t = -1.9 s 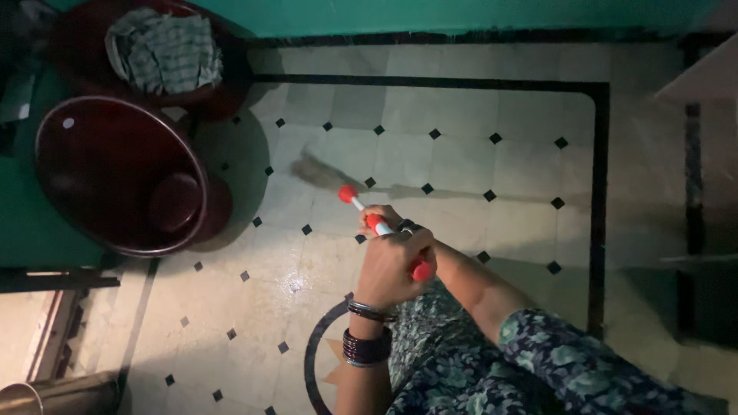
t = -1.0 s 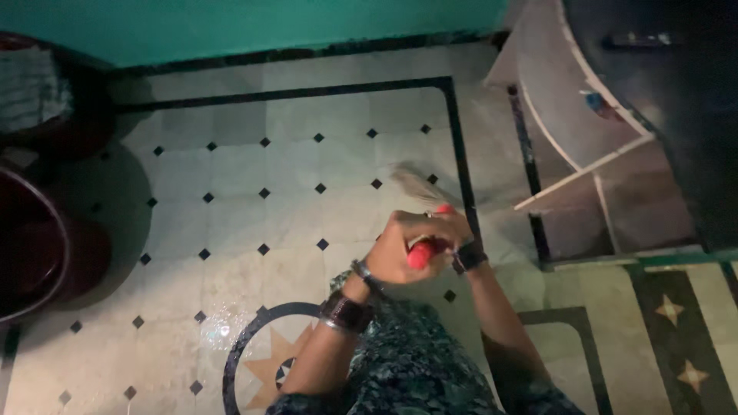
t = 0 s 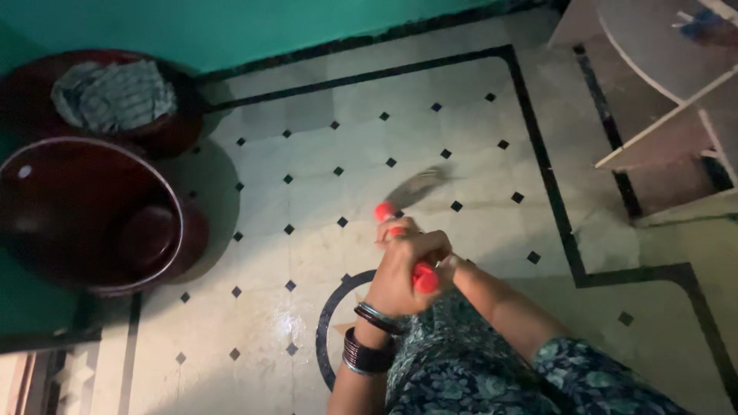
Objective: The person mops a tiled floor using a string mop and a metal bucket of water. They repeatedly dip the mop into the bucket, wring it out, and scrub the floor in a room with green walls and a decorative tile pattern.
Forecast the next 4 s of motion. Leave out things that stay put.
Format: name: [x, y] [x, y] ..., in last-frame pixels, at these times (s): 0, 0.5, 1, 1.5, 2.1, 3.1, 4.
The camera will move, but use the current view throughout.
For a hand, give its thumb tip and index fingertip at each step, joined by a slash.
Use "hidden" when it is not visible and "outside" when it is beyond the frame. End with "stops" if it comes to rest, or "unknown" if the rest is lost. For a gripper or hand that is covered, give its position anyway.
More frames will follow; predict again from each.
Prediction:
string mop with red and white handle: [397, 231] [374, 303] [519, 310] [626, 319] [472, 362] outside outside
left hand: [448, 266]/[442, 257] [479, 291]/[466, 284] [666, 362]/[654, 344] [686, 380]/[674, 353] outside outside outside
right hand: [416, 248]/[386, 229] [367, 316]/[367, 301] [493, 308]/[501, 301] [608, 294]/[596, 289] [443, 331]/[443, 321] outside outside

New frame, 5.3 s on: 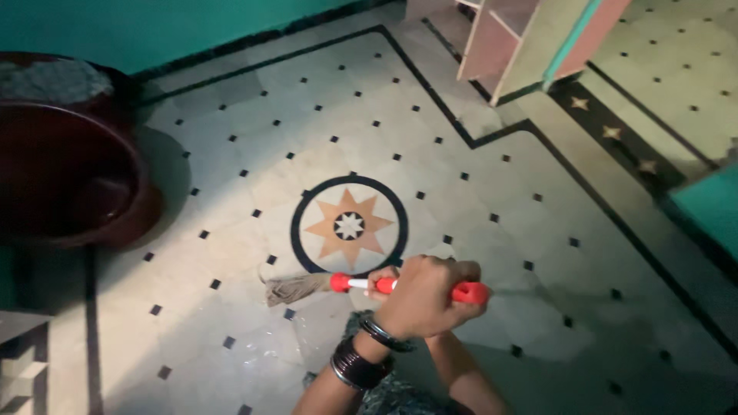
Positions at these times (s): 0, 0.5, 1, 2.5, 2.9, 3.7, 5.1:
string mop with red and white handle: [381, 285] [536, 304] [490, 356] outside outside outside [162, 363]
left hand: [483, 303]/[472, 285] [558, 325]/[560, 312] [465, 360]/[467, 363] outside outside outside [126, 358]/[120, 367]
right hand: [384, 300]/[384, 283] [510, 299]/[515, 286] [476, 339]/[483, 340] outside outside outside [171, 342]/[172, 339]

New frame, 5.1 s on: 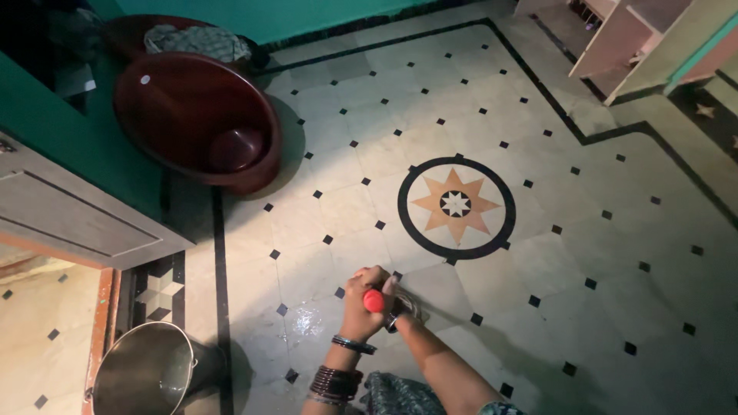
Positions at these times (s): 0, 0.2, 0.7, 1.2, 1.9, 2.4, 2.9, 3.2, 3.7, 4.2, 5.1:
string mop with red and white handle: [383, 297] [360, 284] [338, 277] [313, 280] [317, 267] [321, 263] [342, 261] [341, 254] [339, 250] [335, 241] [332, 270]
left hand: [394, 281]/[386, 288] [385, 285]/[377, 285] [349, 286]/[343, 285] [312, 286]/[306, 284] [319, 268]/[309, 269] [324, 257]/[318, 259] [345, 243]/[339, 248] [346, 236]/[340, 242] [346, 232]/[339, 241] [329, 219]/[320, 221] [331, 240]/[320, 243]
right hand: [367, 282]/[358, 281] [356, 281]/[353, 280] [329, 272]/[330, 271] [321, 279]/[319, 273] [322, 273]/[321, 264] [336, 264]/[331, 257] [341, 248]/[336, 250] [340, 245]/[337, 247] [377, 239]/[365, 249] [351, 228]/[350, 233] [348, 256]/[341, 259]

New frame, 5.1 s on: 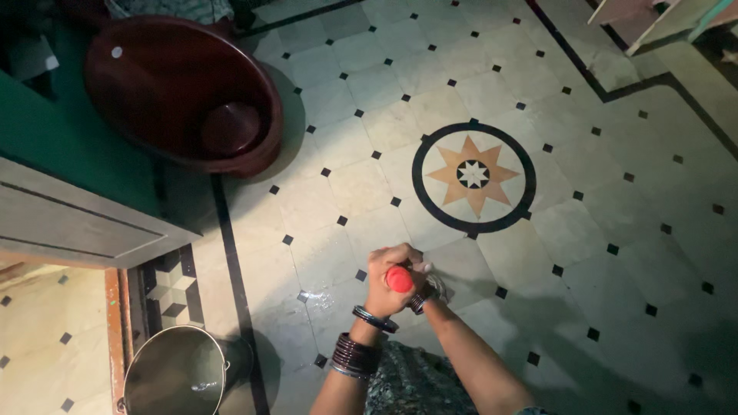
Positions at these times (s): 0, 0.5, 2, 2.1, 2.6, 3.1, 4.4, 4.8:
string mop with red and white handle: [404, 281] [409, 272] [401, 277] [413, 272] [412, 296] [389, 234] [301, 236] [291, 193]
left hand: [429, 265]/[416, 268] [434, 263]/[422, 267] [454, 286]/[445, 283] [448, 278]/[442, 283] [458, 300]/[433, 307] [522, 295]/[484, 301] [344, 240]/[333, 251] [328, 189]/[321, 198]
right hand: [403, 257]/[392, 258] [393, 253]/[390, 261] [380, 272]/[391, 258] [424, 246]/[401, 239] [439, 262]/[421, 274] [363, 231]/[367, 216] [299, 238]/[302, 239] [291, 203]/[293, 202]

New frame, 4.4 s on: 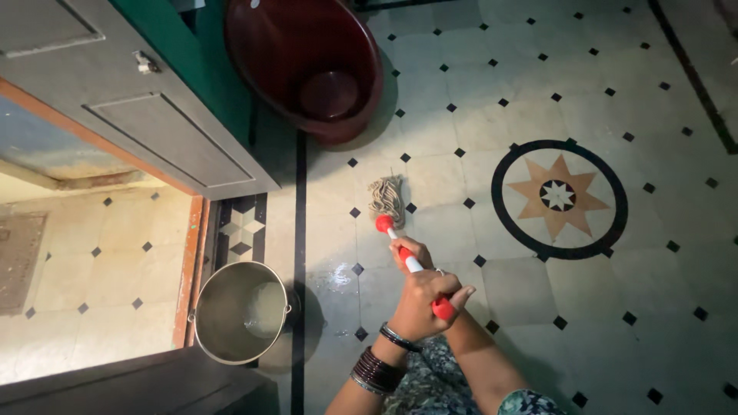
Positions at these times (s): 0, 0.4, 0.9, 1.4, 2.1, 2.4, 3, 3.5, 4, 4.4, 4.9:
string mop with red and white handle: [405, 254] [401, 199] [397, 143] [402, 121] [415, 173] [392, 209] [386, 247] [438, 270] [487, 319] [550, 384] outside
left hand: [469, 290]/[451, 295] [456, 220]/[445, 226] [447, 137]/[441, 147] [442, 93]/[438, 102] [425, 92]/[423, 105] [388, 131]/[386, 144] [365, 169]/[363, 176] [436, 198]/[433, 202] [499, 249]/[495, 251] [582, 329]/[584, 328] outside
right hand: [392, 247]/[394, 248] [389, 203]/[391, 203] [387, 159]/[387, 155] [394, 135]/[391, 136] [402, 187]/[409, 184] [388, 218]/[396, 215] [383, 254]/[390, 253] [427, 270]/[430, 267] [468, 313]/[472, 310] [530, 367]/[532, 367] outside

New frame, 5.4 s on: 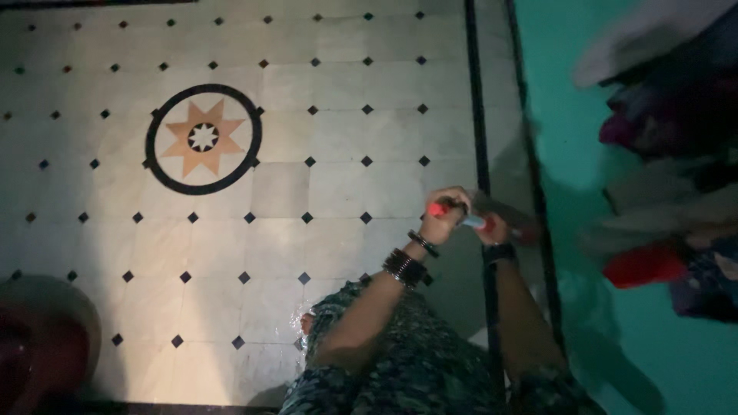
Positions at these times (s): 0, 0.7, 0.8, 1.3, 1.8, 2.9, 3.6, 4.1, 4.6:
string mop with red and white handle: [487, 225] [394, 264] [365, 268] [300, 323] [372, 293] [466, 291] [199, 401] outside outside
left hand: [462, 209]/[469, 212] [377, 264]/[384, 271] [347, 278]/[357, 281] [274, 326]/[289, 319] [355, 297]/[373, 286] [450, 274]/[460, 278] [220, 408]/[228, 391] outside outside
right hand: [467, 218]/[476, 211] [388, 258]/[388, 245] [367, 266]/[365, 236] [309, 311]/[305, 297] [370, 277]/[373, 273] [449, 283]/[457, 274] [229, 380]/[212, 371] outside outside

